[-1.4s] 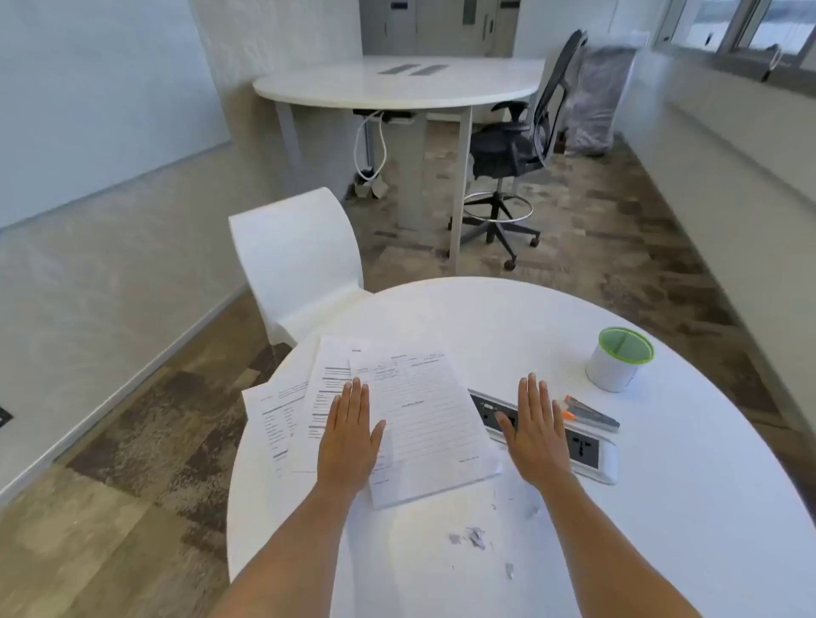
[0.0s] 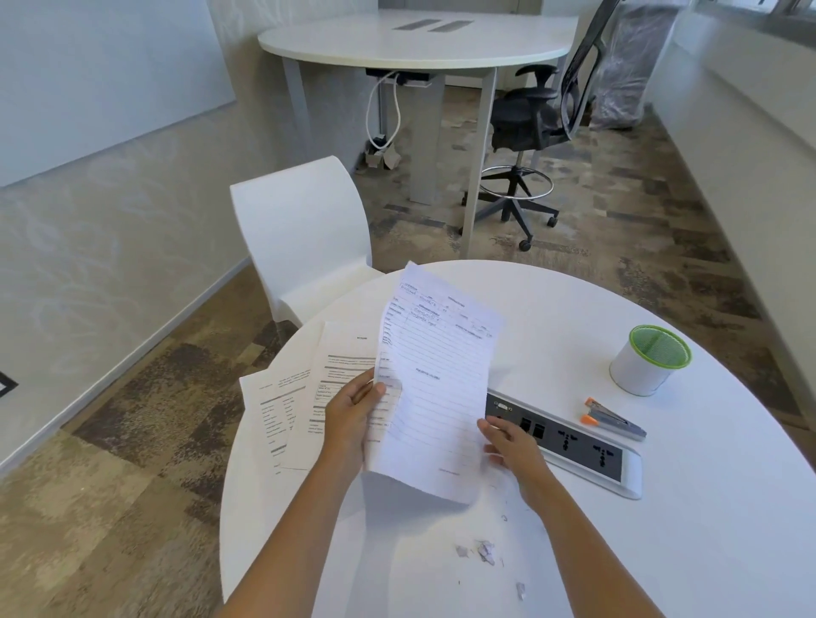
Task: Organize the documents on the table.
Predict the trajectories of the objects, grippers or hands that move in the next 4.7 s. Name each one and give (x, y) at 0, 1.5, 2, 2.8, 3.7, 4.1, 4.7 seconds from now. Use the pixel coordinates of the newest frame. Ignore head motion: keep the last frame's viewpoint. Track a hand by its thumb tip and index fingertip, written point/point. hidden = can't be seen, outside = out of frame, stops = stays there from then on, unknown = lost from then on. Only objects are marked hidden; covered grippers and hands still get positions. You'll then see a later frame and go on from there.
printed resume sheet with table: (331, 380) (445, 386) (447, 384) (441, 381) (385, 385) (398, 393) (392, 372)
printed text sheet: (277, 427) (277, 427) (277, 427) (317, 416) hidden hidden hidden
left hand: (387, 390)/(381, 371) (366, 400)/(370, 394) (374, 409)/(372, 396) (274, 427)/(279, 418) (338, 399)/(330, 377) (354, 389)/(339, 366) (350, 362)/(350, 353)
right hand: (478, 421)/(481, 422) (492, 420)/(490, 400) (499, 411)/(498, 398) (496, 410)/(496, 392) (441, 405)/(437, 381) (437, 396)/(438, 380) (449, 406)/(443, 392)

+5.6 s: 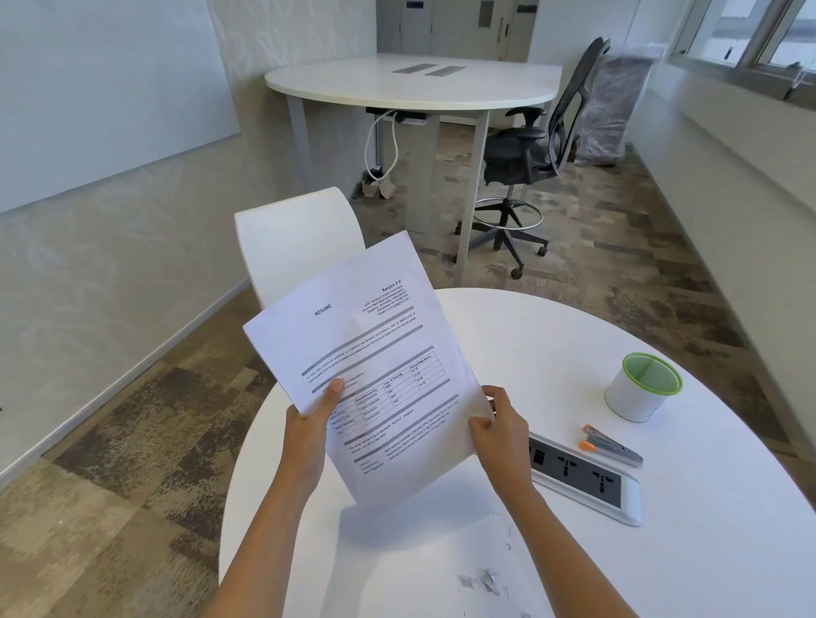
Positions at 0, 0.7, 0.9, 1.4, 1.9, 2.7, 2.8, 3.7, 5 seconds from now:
printed resume sheet with table: (379, 382) (364, 380) (363, 380) (366, 380) (406, 391) (430, 387) (421, 404) (454, 402) (463, 444)
left hand: (348, 381)/(341, 365) (330, 381)/(325, 363) (326, 382)/(324, 367) (331, 384)/(331, 369) (344, 399)/(345, 385) (353, 411)/(345, 384) (352, 415)/(335, 392) (346, 417)/(348, 412) (370, 319)/(386, 307)
right hand: (482, 425)/(473, 395) (464, 423)/(472, 384) (464, 416)/(470, 381) (494, 391)/(499, 371) (478, 407)/(472, 400) (498, 406)/(495, 398) (485, 419)/(484, 407) (521, 424)/(520, 425) (518, 398)/(514, 390)

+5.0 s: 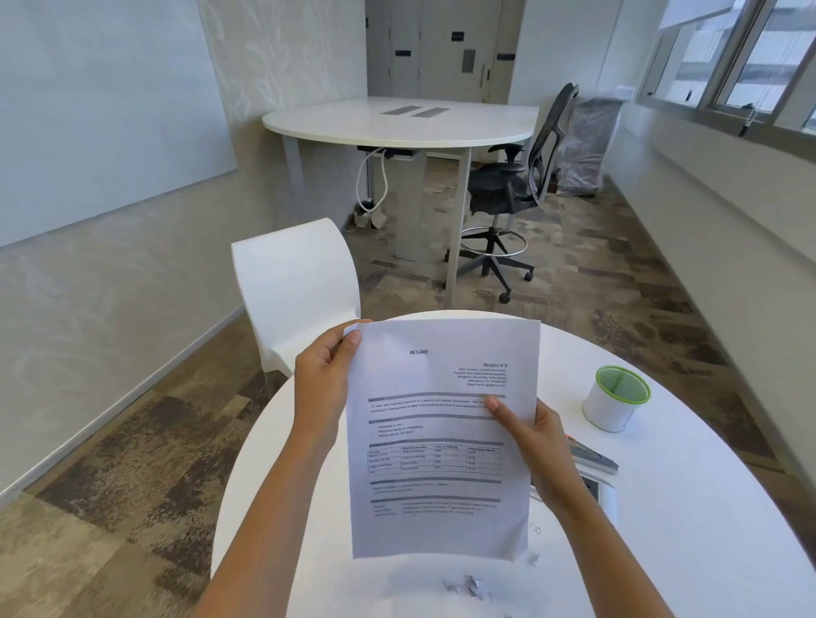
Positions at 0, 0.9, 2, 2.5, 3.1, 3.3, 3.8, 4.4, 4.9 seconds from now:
printed resume sheet with table: (440, 443) (432, 421) (431, 439) (425, 441) (397, 467) (404, 471) (416, 427) (401, 423) (401, 412)
left hand: (355, 331)/(369, 321) (363, 354)/(371, 344) (344, 349)/(357, 350) (364, 369)/(380, 363) (394, 386)/(401, 395) (398, 383)/(406, 376) (347, 424)/(338, 410) (339, 439)/(336, 421) (335, 422)/(335, 417)
right hand: (489, 401)/(486, 394) (483, 403)/(481, 397) (469, 411)/(468, 406) (488, 401)/(485, 392) (477, 435)/(471, 423) (470, 435)/(470, 439) (487, 423)/(485, 424) (462, 442)/(466, 433) (489, 426)/(488, 424)

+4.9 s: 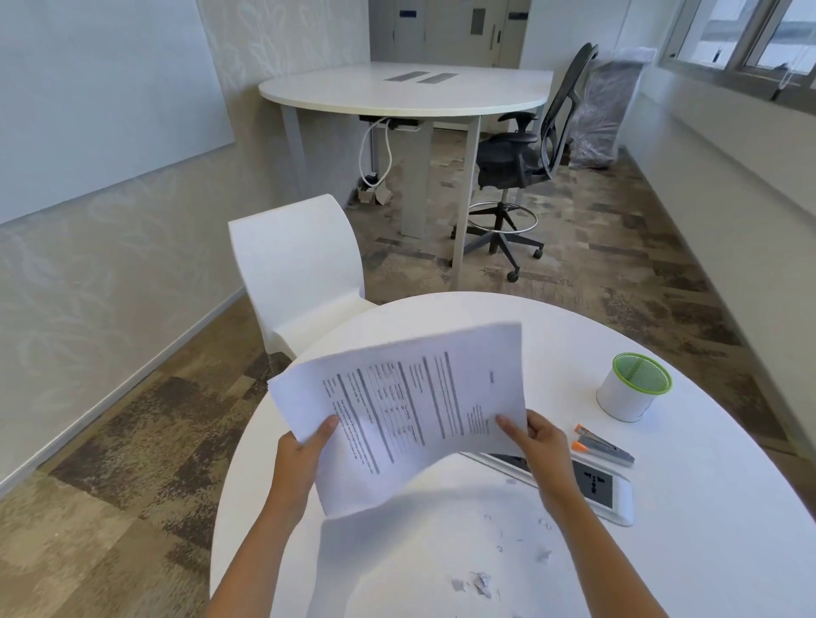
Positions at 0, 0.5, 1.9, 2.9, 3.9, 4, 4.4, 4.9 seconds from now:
printed resume sheet with table: (405, 405) (426, 438) (430, 432) (434, 433) (441, 458) (440, 458) (429, 414) (416, 390)
left hand: (335, 416)/(335, 410) (339, 438)/(324, 418) (353, 361)/(360, 350) (354, 347)/(364, 332) (369, 340)/(369, 323) (374, 343)/(379, 332) (334, 338)/(345, 338) (299, 358)/(309, 353)
right hand: (499, 420)/(498, 418) (524, 384)/(521, 380) (473, 399)/(478, 390) (470, 409)/(472, 400) (474, 419)/(476, 403) (471, 419)/(473, 404) (491, 439)/(491, 427) (519, 419)/(536, 402)

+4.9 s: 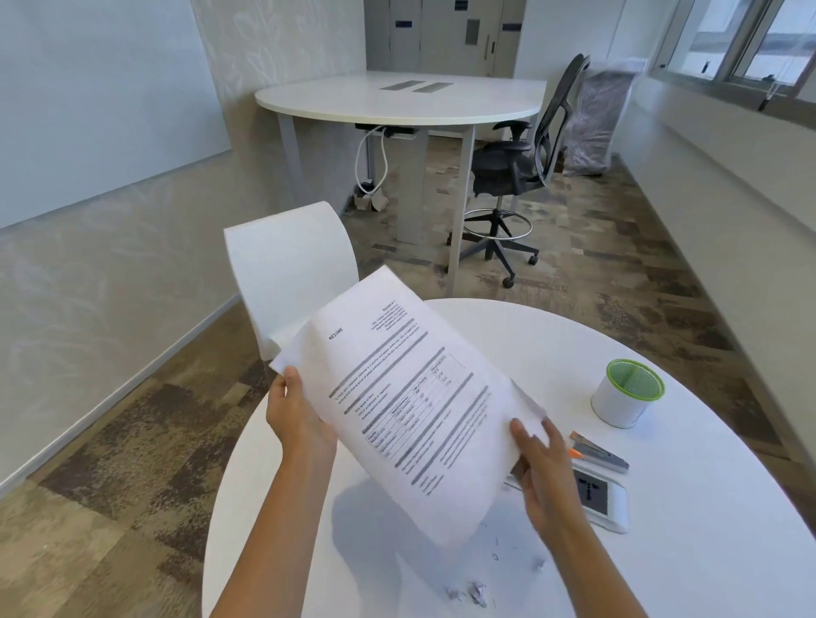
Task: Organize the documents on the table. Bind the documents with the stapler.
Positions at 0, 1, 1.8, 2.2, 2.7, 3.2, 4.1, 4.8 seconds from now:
printed resume sheet with table: (411, 398) (425, 395) (433, 413) (454, 382) (425, 377) (424, 361) (420, 369) (445, 427)
grey and orange stapler: (598, 454) (598, 454) (598, 454) (598, 454) (598, 454) (581, 444) (600, 371) (539, 302)
left hand: (293, 366)/(303, 361) (346, 416)/(345, 408) (350, 419)/(351, 420) (348, 376)/(348, 365) (352, 315)/(364, 329) (377, 278)/(390, 276) (382, 276)/(386, 269) (418, 288)/(415, 283)
right hand: (513, 426)/(530, 409) (491, 428)/(493, 416) (499, 428)/(500, 428) (509, 438)/(513, 435) (486, 462)/(490, 450) (574, 447)/(584, 424) (607, 351)/(580, 349) (479, 312)/(486, 263)

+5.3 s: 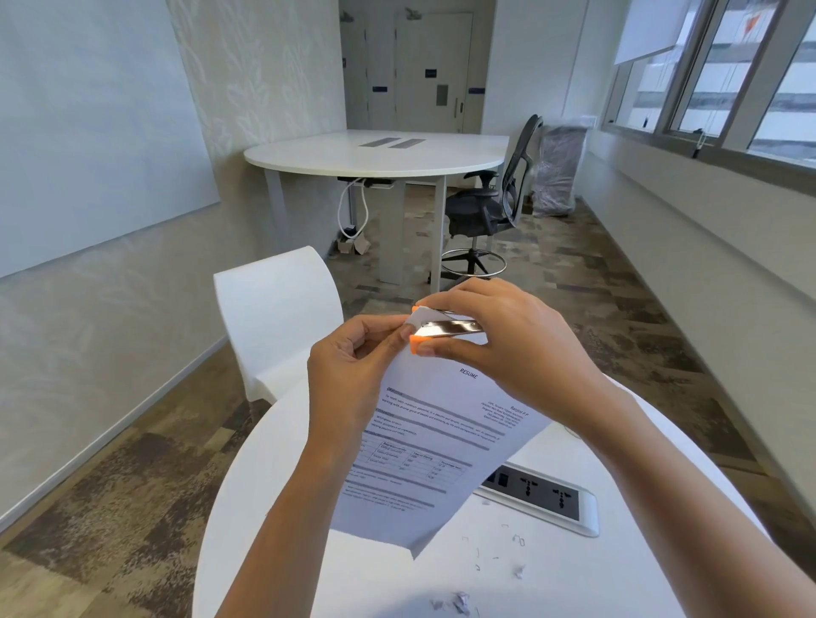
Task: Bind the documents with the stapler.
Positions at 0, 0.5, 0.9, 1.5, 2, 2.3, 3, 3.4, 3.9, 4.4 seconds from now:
printed resume sheet with table: (421, 440) (423, 436) (419, 440) (408, 441) (399, 438) (399, 437) (426, 438) (409, 417) (410, 394) (413, 398)
grey and orange stapler: (447, 327) (446, 321) (443, 322) (436, 321) (435, 321) (437, 319) (456, 310) (517, 327) (549, 433) (545, 451)
left hand: (415, 321)/(415, 312) (416, 321)/(415, 314) (416, 322)/(413, 314) (411, 322)/(408, 313) (409, 320)/(406, 312) (413, 320)/(412, 312) (399, 317)/(401, 314) (383, 321)/(385, 320) (389, 324)/(393, 327) (392, 330)/(396, 331)
right hand: (412, 342)/(411, 305) (408, 333)/(409, 312) (408, 334)/(407, 315) (406, 334)/(404, 310) (410, 335)/(408, 306) (415, 326)/(414, 307) (429, 326)/(458, 333) (521, 308)/(504, 327) (553, 440)/(552, 431) (566, 470)/(548, 441)

